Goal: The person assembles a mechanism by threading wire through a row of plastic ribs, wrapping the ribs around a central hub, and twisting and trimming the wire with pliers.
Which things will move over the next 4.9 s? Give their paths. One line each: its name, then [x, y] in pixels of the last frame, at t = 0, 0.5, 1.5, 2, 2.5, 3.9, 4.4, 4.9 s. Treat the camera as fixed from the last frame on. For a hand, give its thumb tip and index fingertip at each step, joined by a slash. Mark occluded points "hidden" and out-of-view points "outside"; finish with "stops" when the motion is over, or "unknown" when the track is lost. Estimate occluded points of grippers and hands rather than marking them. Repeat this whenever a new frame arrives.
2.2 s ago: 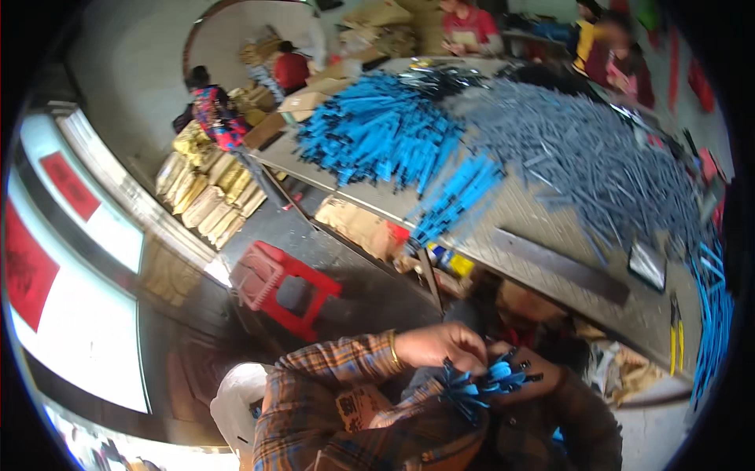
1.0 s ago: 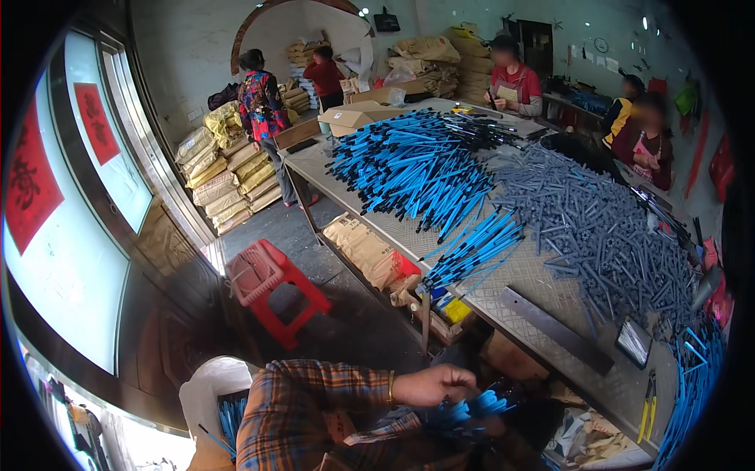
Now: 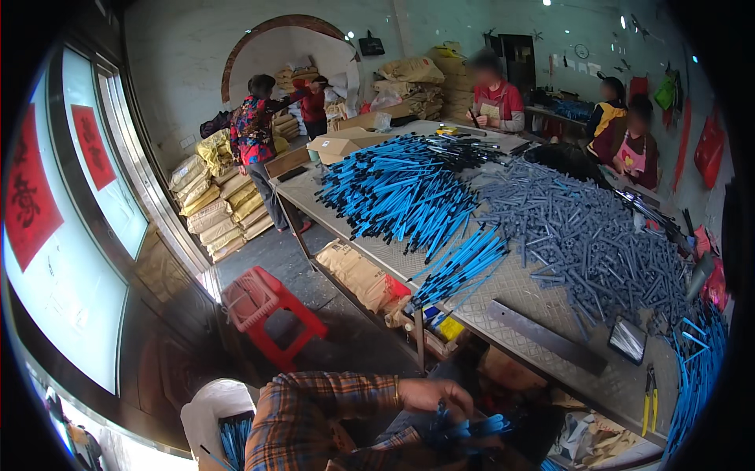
wired bundle of blue plastic ribs: [470, 429] [451, 434] [467, 425] [491, 429] [469, 428] [438, 419] [464, 416] [467, 415]
grey slotted plastic hub: hidden hidden hidden hidden [495, 364] [447, 408] [458, 405] [458, 405]
left hand: [464, 419]/[467, 421] [452, 422]/[458, 421] [542, 272]/[539, 270] [553, 276]/[554, 269] [487, 371]/[502, 359] [437, 409]/[452, 401] [448, 415]/[458, 405] [449, 418]/[458, 405]
right hand: [419, 406]/[411, 391] [450, 441]/[443, 428] [469, 431]/[463, 430] [485, 438]/[482, 434] [466, 434]/[462, 431] [437, 431]/[433, 415] [448, 427]/[442, 411] [448, 423]/[445, 409]

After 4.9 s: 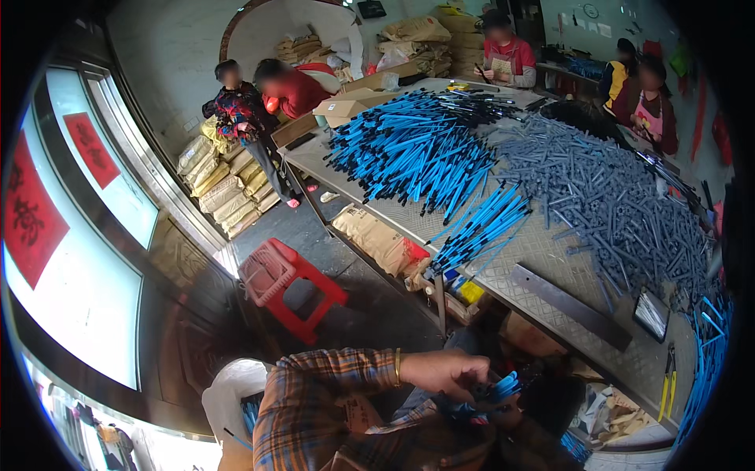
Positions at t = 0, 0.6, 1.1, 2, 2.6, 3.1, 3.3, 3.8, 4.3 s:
wired bundle of blue plastic ribs: [490, 397] [490, 395] [496, 392] [468, 401] [463, 424] [470, 421] [489, 376] [474, 345] [480, 368]
grey slotted plastic hub: [481, 389] [480, 385] [485, 383] [469, 387] [473, 413] [474, 420] [476, 399] [479, 349] [483, 362]
left hand: [471, 403]/[481, 388] [472, 398]/[480, 381] [479, 395]/[482, 381] [460, 402]/[473, 381] [454, 422]/[477, 396] [470, 416]/[501, 392] [486, 341]/[490, 319] [485, 361]/[482, 338] [484, 376]/[492, 353]
right hand: [469, 404]/[467, 388] [469, 399]/[466, 385] [471, 402]/[472, 385] [473, 398]/[464, 387] [467, 428]/[454, 411] [471, 425]/[457, 409] [481, 391]/[478, 377] [474, 362]/[483, 349] [497, 378]/[487, 368]

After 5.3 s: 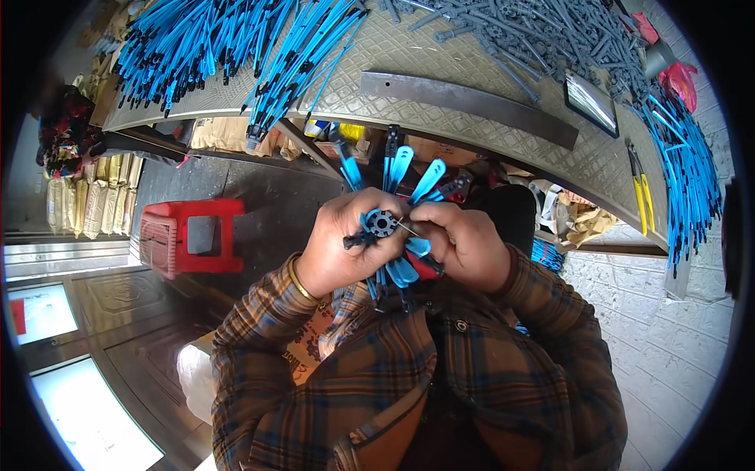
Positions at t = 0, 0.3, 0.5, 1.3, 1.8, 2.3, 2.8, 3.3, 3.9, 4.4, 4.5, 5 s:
wired bundle of blue plastic ribs: [392, 224] [393, 223] [395, 227] [399, 209] [420, 205] [403, 228] [407, 213] [431, 205] [408, 211] [404, 224] [399, 215] [406, 213]
grey slotted plastic hub: [380, 223] [386, 222] [387, 225] [394, 211] [408, 207] [397, 227] [400, 214] [423, 216] [398, 215] [394, 223] [391, 215] [398, 213]
yellow-handled pliers: [639, 185] [639, 185] [639, 185] [647, 176] [566, 228] [473, 237] [470, 234] [485, 259] [469, 247] [450, 261] [453, 240] [456, 250]
left hand: [403, 236]/[397, 214] [404, 233]/[396, 214] [407, 238]/[400, 218] [415, 216]/[413, 208] [435, 235]/[439, 205] [417, 257]/[437, 220] [416, 245]/[436, 208] [431, 243]/[448, 211] [415, 246]/[425, 215] [410, 265]/[427, 227] [414, 261]/[427, 222] [411, 248]/[430, 209]
right hand: [417, 238]/[417, 217] [416, 249]/[413, 223] [418, 236]/[421, 215] [637, 177]/[649, 174] [562, 254]/[560, 240] [493, 266]/[472, 251] [497, 270]/[483, 266] [492, 277]/[471, 248] [484, 286]/[470, 243] [470, 301]/[456, 247] [474, 295]/[467, 233] [478, 290]/[458, 280]

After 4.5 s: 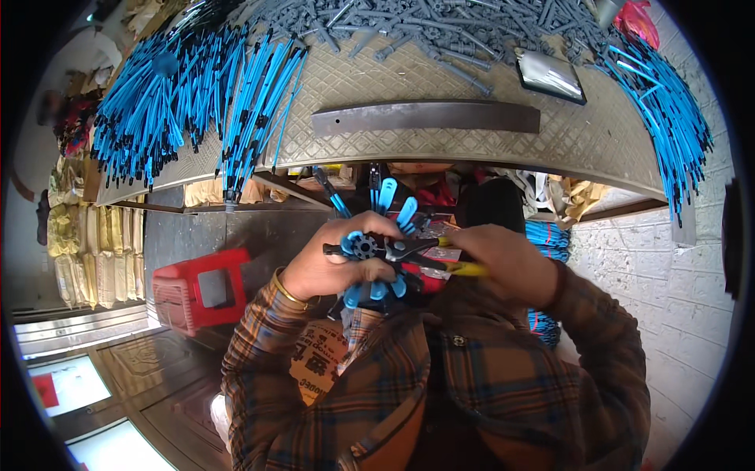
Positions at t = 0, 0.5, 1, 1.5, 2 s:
yellow-handled pliers: [434, 254] [440, 259] [443, 268] [450, 267] [438, 268]
right hand: [468, 302]/[448, 243] [469, 297]/[451, 289] [478, 275]/[463, 283] [488, 283]/[480, 288] [473, 283]/[465, 292]

